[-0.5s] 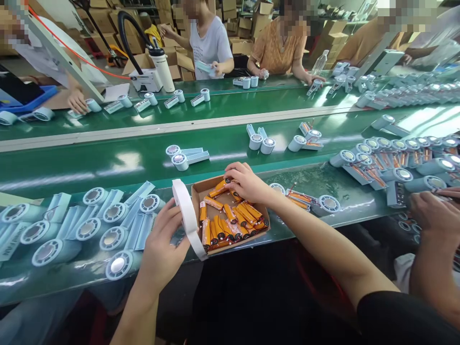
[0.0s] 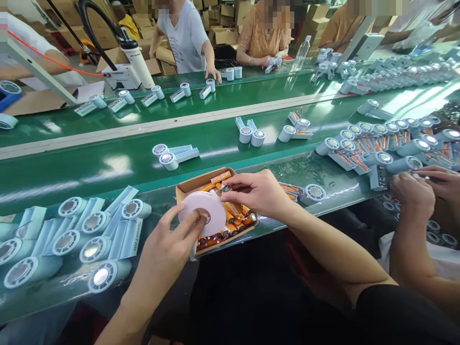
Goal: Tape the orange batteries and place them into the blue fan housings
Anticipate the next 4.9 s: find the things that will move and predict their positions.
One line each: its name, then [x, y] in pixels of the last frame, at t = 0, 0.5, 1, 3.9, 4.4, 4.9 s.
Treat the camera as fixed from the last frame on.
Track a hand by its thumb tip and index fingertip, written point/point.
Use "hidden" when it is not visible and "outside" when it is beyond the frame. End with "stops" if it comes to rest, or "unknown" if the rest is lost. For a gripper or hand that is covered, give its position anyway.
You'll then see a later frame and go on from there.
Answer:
white tape roll: [202, 214] [211, 208] [226, 215] [207, 208] hidden hidden
orange battery: [226, 189] [237, 186] [325, 129] [264, 122] stops
left hand: [190, 228]/[207, 219] [205, 224]/[217, 214] [223, 233]/[231, 223] [222, 198]/[222, 194] unknown
right hand: [217, 198]/[220, 188] [231, 198]/[228, 174] [309, 133]/[315, 122] [299, 191]/[311, 208] [214, 268]/[218, 270] [229, 187]/[219, 187]

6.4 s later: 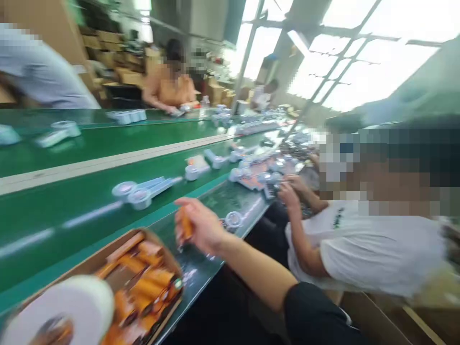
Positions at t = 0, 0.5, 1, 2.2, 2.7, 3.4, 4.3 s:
white tape roll: [128, 295] [136, 296] [144, 285] [180, 265] [171, 299] hidden [126, 271]
orange battery: [186, 224] [170, 252] [168, 246] [247, 204] [273, 164] [255, 196] [258, 196]
blue fan housing: [216, 159] [216, 159] [216, 159] [216, 159] [216, 159] [234, 151] [182, 176]
right hand: [184, 210]/[181, 202] [162, 273]/[151, 249] [161, 253]/[159, 238] [249, 200]/[253, 195] [268, 170]/[272, 170] [253, 194]/[255, 193] [257, 190]/[257, 187]

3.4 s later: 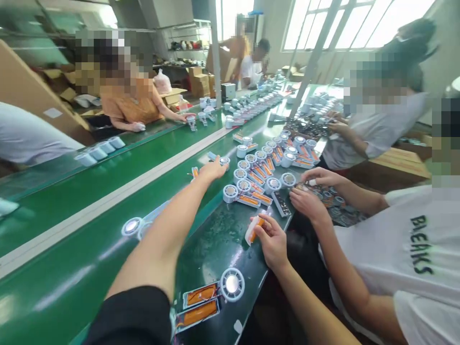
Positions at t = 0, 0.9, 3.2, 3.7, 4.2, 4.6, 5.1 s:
orange battery: [255, 229] [254, 244] [150, 244] [158, 240] [121, 219] [104, 242] [104, 242]
blue fan housing: [220, 160] [151, 225] [151, 238] [159, 234] [123, 223] [95, 261] [95, 261]
blue fan housing: [135, 226] [135, 226] [135, 226] [135, 226] [183, 194] [176, 212] [155, 287]
blue fan housing: [64, 319] [64, 319] [64, 319] [64, 319] [174, 213] [184, 238] [198, 272]
left hand: [228, 166]/[218, 161] [130, 239]/[145, 235] [147, 226]/[152, 229] [158, 226]/[162, 227] [131, 234]/[129, 213] outside unknown

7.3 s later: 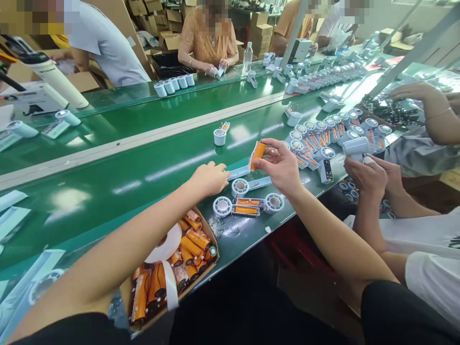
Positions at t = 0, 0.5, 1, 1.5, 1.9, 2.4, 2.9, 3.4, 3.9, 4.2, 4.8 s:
white tape roll: [165, 245] [165, 245] [165, 245] [162, 243] [146, 262] [158, 273] [166, 263] [167, 259] stops
orange battery: [258, 155] [221, 154] [215, 147] [210, 140] stops
orange battery: hidden hidden hidden hidden [179, 210] [194, 219] [201, 241] [309, 182] [288, 156] [221, 155] [221, 159]
blue fan housing: [234, 173] [214, 163] [211, 159] [218, 145] stops
blue fan housing: [247, 186] [247, 186] [247, 186] [247, 186] [247, 186] [247, 186] [247, 186] [247, 186] [213, 162] stops
left hand: [226, 185]/[228, 178] [206, 165]/[209, 165] [214, 152]/[215, 151] [155, 267]/[164, 250] [143, 283]/[154, 262] [147, 293]/[165, 272] [181, 282]/[184, 268] [234, 203]/[232, 193] [212, 166]/[214, 165] [211, 157]/[212, 160] [222, 153]/[219, 149]
right hand: [251, 164]/[257, 145] [218, 155]/[215, 147] [214, 166]/[217, 162] [205, 234]/[200, 224] [190, 201]/[188, 200] [201, 227]/[210, 225] [202, 236]/[199, 214] [310, 183]/[315, 165] [289, 164]/[297, 148] [222, 158]/[217, 154] [219, 166]/[216, 163]

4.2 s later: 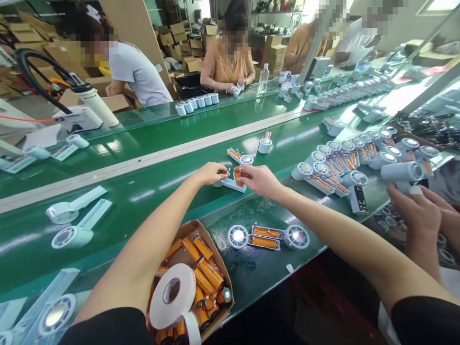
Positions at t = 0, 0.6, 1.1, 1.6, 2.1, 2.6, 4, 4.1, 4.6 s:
white tape roll: [172, 295] [172, 295] [172, 295] [172, 319] outside outside [163, 294] [166, 287] [166, 287]
orange battery: [238, 176] [238, 180] [238, 184] [246, 189] stops
orange battery: hidden hidden hidden hidden hidden [123, 297] [142, 253] [159, 264] [156, 203]
blue fan housing: [78, 229] [78, 229] [78, 229] [78, 229] [78, 229] [78, 229] [78, 229] [123, 206] [161, 207]
left hand: [227, 176]/[228, 178] [238, 171]/[235, 167] [242, 172]/[238, 165] [170, 336]/[180, 313] outside outside [156, 280]/[159, 272] [149, 216]/[149, 212] [166, 207]/[164, 205]
right hand: [238, 178]/[233, 174] [235, 186]/[232, 182] [234, 171]/[243, 175] [211, 320]/[217, 306] outside [164, 260]/[157, 253] [177, 221]/[199, 190] [199, 241]/[217, 205] [167, 204]/[168, 191]

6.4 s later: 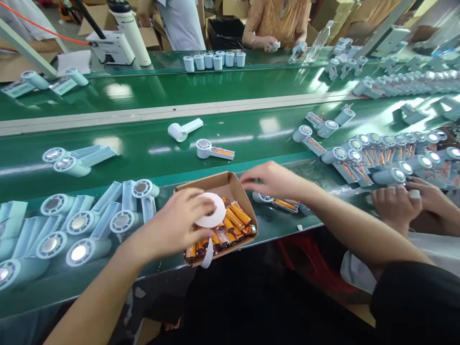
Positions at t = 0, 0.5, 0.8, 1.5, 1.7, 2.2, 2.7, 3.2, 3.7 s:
white tape roll: [209, 210] [192, 215] [193, 213] [184, 223] [184, 227] [197, 233] [210, 227] [223, 200] [231, 206]
orange battery: hidden hidden hidden hidden [226, 212] [242, 192] [236, 220] [257, 191] [271, 197]
left hand: [210, 217]/[217, 206] [185, 238]/[194, 216] [188, 232]/[193, 214] [176, 246]/[182, 227] [174, 247]/[179, 228] [195, 255]/[197, 234] [209, 239]/[216, 230] [221, 215]/[230, 204] [251, 225]/[238, 207]
right hand: [240, 184]/[235, 184] [245, 192]/[237, 184] [227, 194]/[223, 187] [223, 180]/[220, 184] [224, 219]/[215, 209] [248, 203]/[256, 199] [239, 229]/[244, 220] [249, 204]/[255, 181] [263, 200]/[272, 188]

